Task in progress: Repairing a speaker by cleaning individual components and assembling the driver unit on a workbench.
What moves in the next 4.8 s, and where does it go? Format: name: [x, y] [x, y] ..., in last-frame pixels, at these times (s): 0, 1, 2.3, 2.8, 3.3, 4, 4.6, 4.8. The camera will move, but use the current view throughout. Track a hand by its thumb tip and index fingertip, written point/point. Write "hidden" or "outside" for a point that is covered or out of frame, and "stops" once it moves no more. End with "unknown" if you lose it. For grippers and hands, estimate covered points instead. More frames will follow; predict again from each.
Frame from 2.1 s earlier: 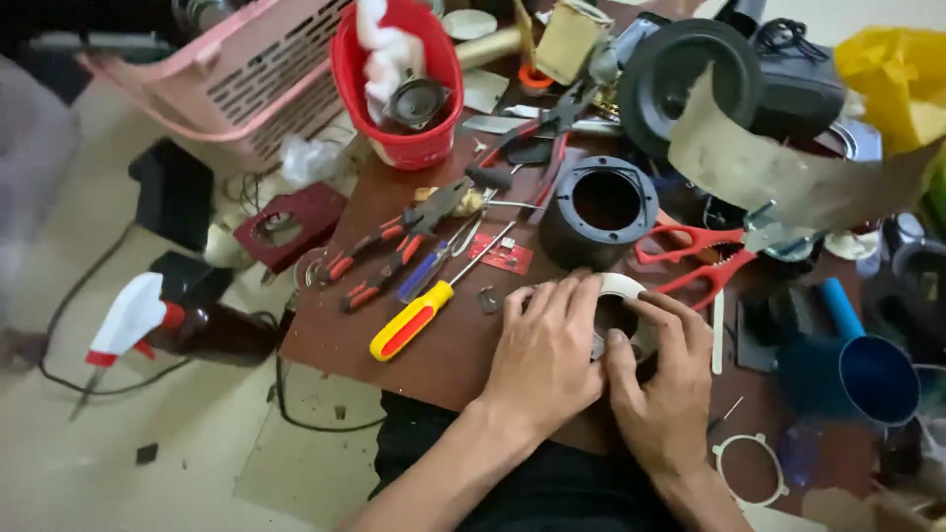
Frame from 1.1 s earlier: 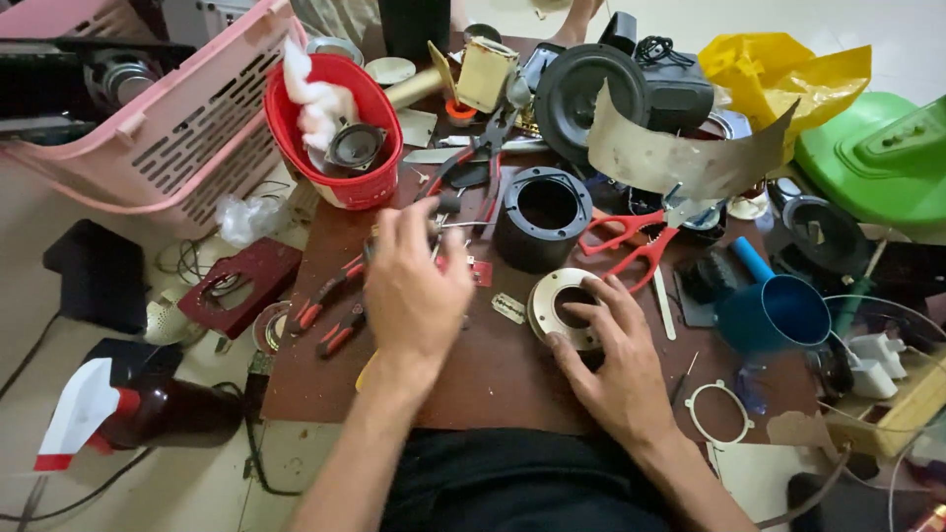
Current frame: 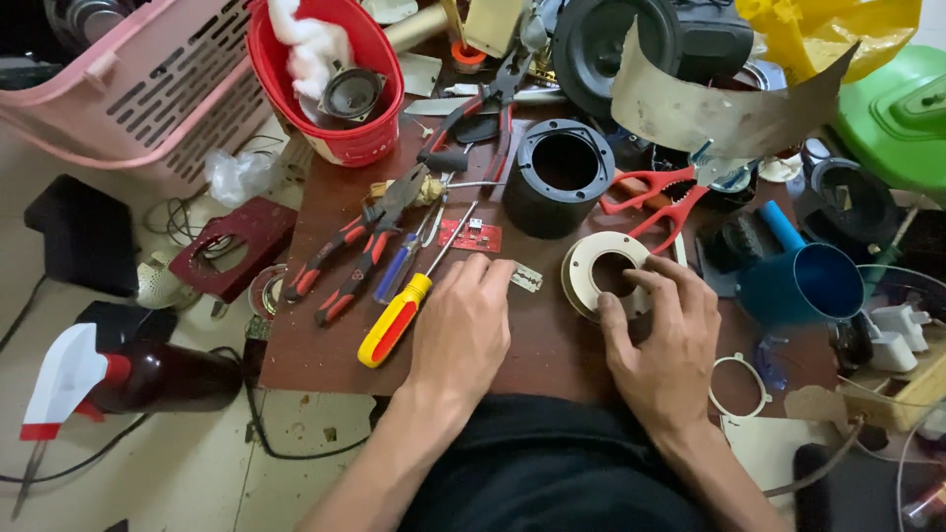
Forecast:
black cylindrical speaker housing: [559, 176] [480, 63] [581, 186] stops
red plastic tub: [328, 77] [328, 77] [328, 64] [337, 76] [348, 78] [370, 81] [337, 77] [339, 75]
large white cotton wad: [310, 52] [310, 52] [310, 52] [301, 62] [288, 76] [346, 121] [361, 121] [354, 116]
left hand: [497, 291]/[515, 267] [496, 145]/[455, 107] [443, 161]/[412, 133] [346, 130]/[355, 100] [346, 126]/[333, 95] [344, 154]/[345, 119] [342, 129]/[344, 117] [322, 112]/[323, 95]
right hand: [608, 296]/[628, 273] [593, 304]/[640, 260] [588, 312]/[633, 258] [584, 310]/[631, 258] [585, 310]/[631, 257] [585, 310]/[628, 260] [584, 308]/[630, 259] [593, 308]/[640, 260]

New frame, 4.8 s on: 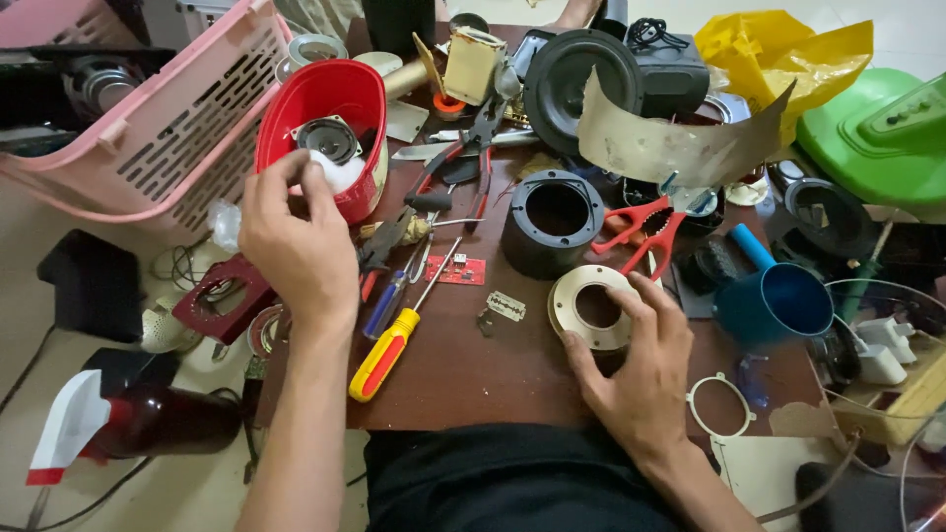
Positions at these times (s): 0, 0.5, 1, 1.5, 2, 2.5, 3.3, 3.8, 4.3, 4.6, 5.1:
large white cotton wad: [338, 170] [340, 189] [326, 184] [332, 184] [337, 178] [342, 142] [350, 156] [333, 169] stops
small cotton piece: hidden hidden hidden hidden [375, 216] [434, 218] hidden hidden hidden hidden hidden
brown spray bottle with white trigger head: [133, 421] [133, 421] [133, 421] [133, 421] [133, 421] [133, 421] [133, 421] [128, 418] [123, 414] [114, 422] [90, 439]
left hand: [309, 168]/[309, 153] [347, 215]/[353, 209] [302, 203]/[364, 220] [360, 168]/[372, 179] [332, 158]/[359, 178] [343, 148]/[374, 149] [374, 167]/[343, 135] [324, 187]/[290, 166] [172, 359]/[183, 367] [127, 395]/[150, 405] [76, 393]/[68, 429]
right hand: [570, 335]/[610, 288] [407, 217]/[408, 218] [331, 153]/[370, 214] [365, 201]/[376, 229] [389, 219]/[387, 252] [448, 224]/[423, 202] [445, 255]/[419, 226] [424, 256]/[420, 276] [401, 262]/[398, 284] [391, 265]/[397, 301] [365, 277]/[360, 282]

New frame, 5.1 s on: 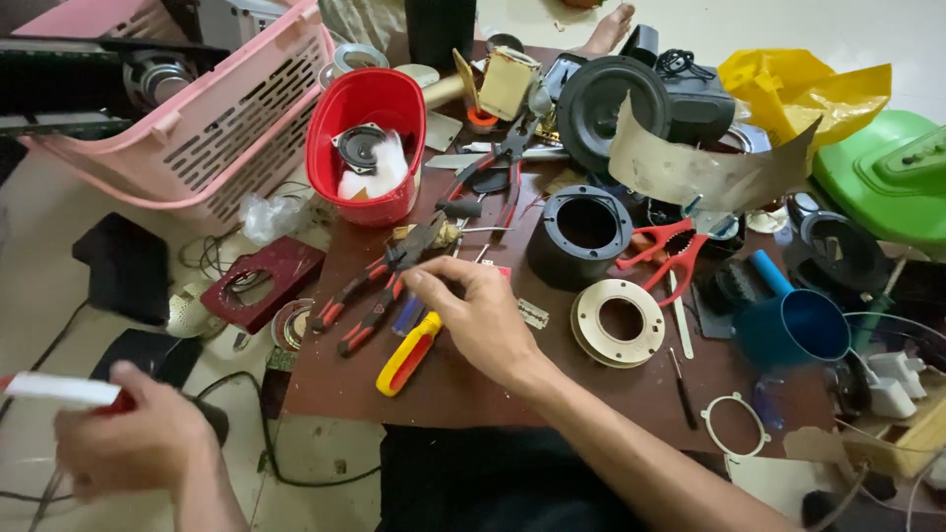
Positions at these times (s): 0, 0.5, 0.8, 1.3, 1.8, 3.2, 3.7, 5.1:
small cotton piece: hidden [381, 259] [398, 258] [416, 251] [419, 248] [416, 239] [419, 239] [425, 242]
brown spray bottle with white trigger head: [126, 414] [264, 319] [285, 319] [307, 306] [307, 321] stops
left hand: [111, 370]/[101, 404] [320, 290]/[285, 308] [317, 256]/[322, 312] [369, 300]/[345, 286] [376, 321]/[357, 304] [389, 309]/[355, 298] [386, 304]/[346, 295] [393, 312]/[370, 286]
right hand: [410, 274]/[401, 279] [389, 264]/[384, 244] [407, 262]/[404, 250] [424, 256]/[419, 246] [425, 257]/[429, 247] [421, 251]/[426, 236] [420, 252]/[432, 233] [427, 244]/[414, 229]

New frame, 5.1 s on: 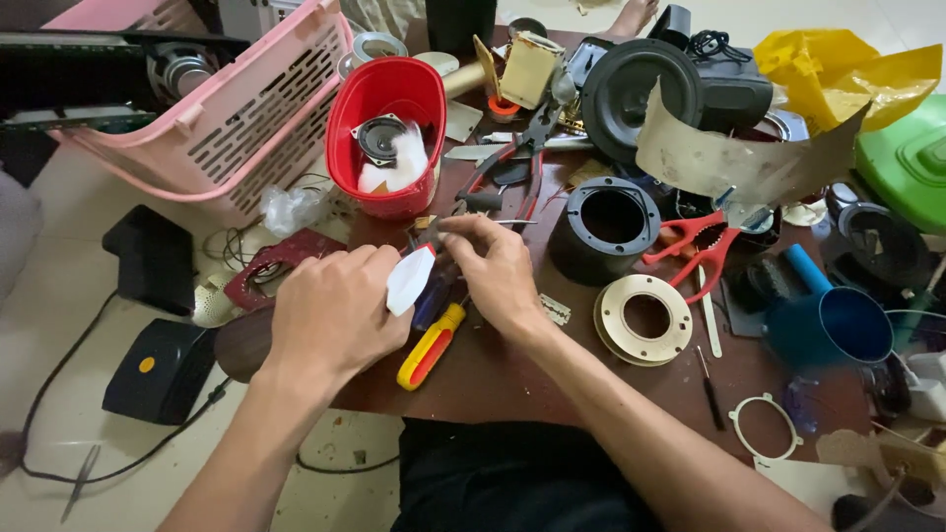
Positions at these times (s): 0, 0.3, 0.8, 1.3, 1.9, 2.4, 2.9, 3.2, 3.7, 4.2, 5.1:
small cotton piece: [442, 236] [436, 240] [435, 234] [433, 234] [430, 233] [449, 233] [433, 247] [437, 248] [452, 244] [520, 261] [632, 331]
brown spray bottle with white trigger head: [328, 313] [326, 312] [329, 310] [330, 310] [330, 309] [268, 289] [166, 342] [191, 360] [199, 374] stops
left hand: [409, 308]/[386, 282] [408, 304]/[379, 281] [412, 297]/[369, 287] [410, 302]/[373, 286] [407, 300]/[375, 283] [284, 272]/[271, 285] [160, 320]/[117, 274] [193, 324]/[167, 325] [175, 393]/[153, 439] [525, 275]/[518, 274] [509, 300]/[510, 293]
right hand: [443, 238]/[431, 223] [436, 245]/[425, 230] [439, 240]/[437, 232] [435, 243]/[436, 235] [439, 243]/[439, 233] [458, 244]/[462, 250] [441, 259]/[426, 234] [445, 256]/[433, 248] [447, 245]/[454, 259] [522, 283]/[518, 249] [634, 330]/[626, 313]

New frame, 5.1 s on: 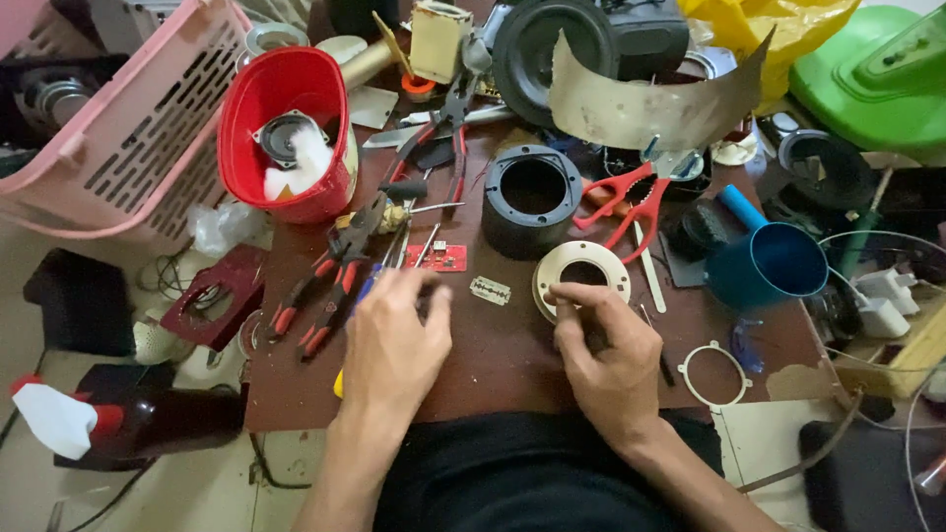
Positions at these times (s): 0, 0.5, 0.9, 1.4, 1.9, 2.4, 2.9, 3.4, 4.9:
cream ring-shaped speaker magnet: [582, 282] [582, 282] [602, 266] [584, 276] [550, 284] stops
small cotton piece: [563, 306] [551, 310] [580, 292] hidden hidden hidden hidden hidden [589, 277]
flat metal tweezers: [650, 273] [650, 273] [650, 273] [650, 273] [650, 273] [633, 233] [648, 251] [580, 311] [468, 284]
left hand: [440, 291]/[442, 284] [470, 319]/[466, 317] [509, 341]/[493, 330] [572, 322]/[563, 299] [551, 337]/[546, 295] [557, 333]/[545, 298] [556, 332]/[544, 297] [575, 328]/[580, 290] [531, 284]/[526, 275]
right hand: [565, 305]/[554, 289] [551, 308]/[540, 296] [592, 290]/[580, 277] [737, 275]/[733, 260] [629, 280]/[617, 268] [627, 267]/[615, 266] [652, 275]/[633, 268] [603, 272]/[584, 267] [590, 286]/[596, 256]

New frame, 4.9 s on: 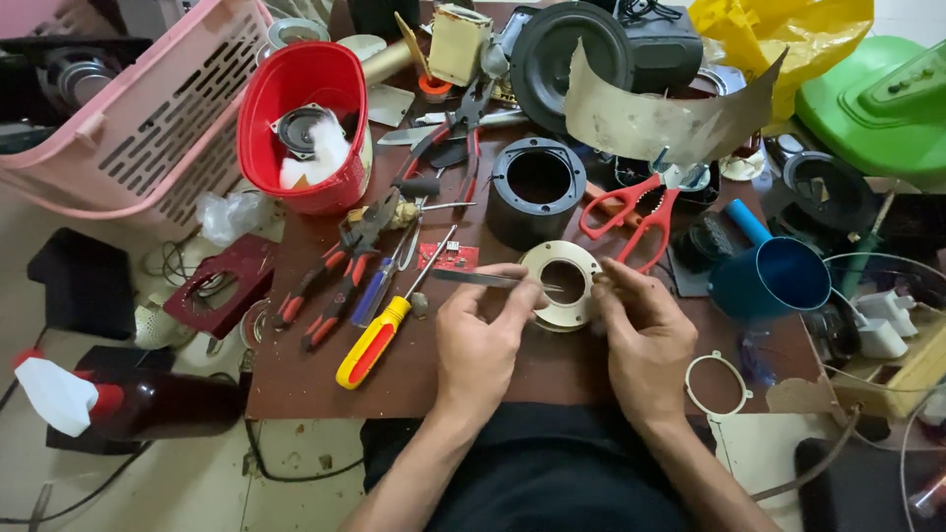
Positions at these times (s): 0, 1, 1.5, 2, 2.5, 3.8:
small cotton piece: [597, 279] [578, 292] [536, 282] [536, 294] [541, 292] [546, 294]
flat metal tweezers: [480, 278] [513, 292] [472, 278] [513, 302] [513, 280] [514, 299]
left hand: [542, 282]/[537, 273] [561, 298]/[558, 281] [518, 279]/[514, 273] [539, 293]/[537, 293] [538, 290]/[536, 291] [543, 297]/[543, 301]
right hand: [598, 288]/[606, 259] [573, 303]/[607, 249] [534, 343]/[598, 255] [535, 331]/[593, 254] [537, 331]/[594, 253] [541, 322]/[596, 248]

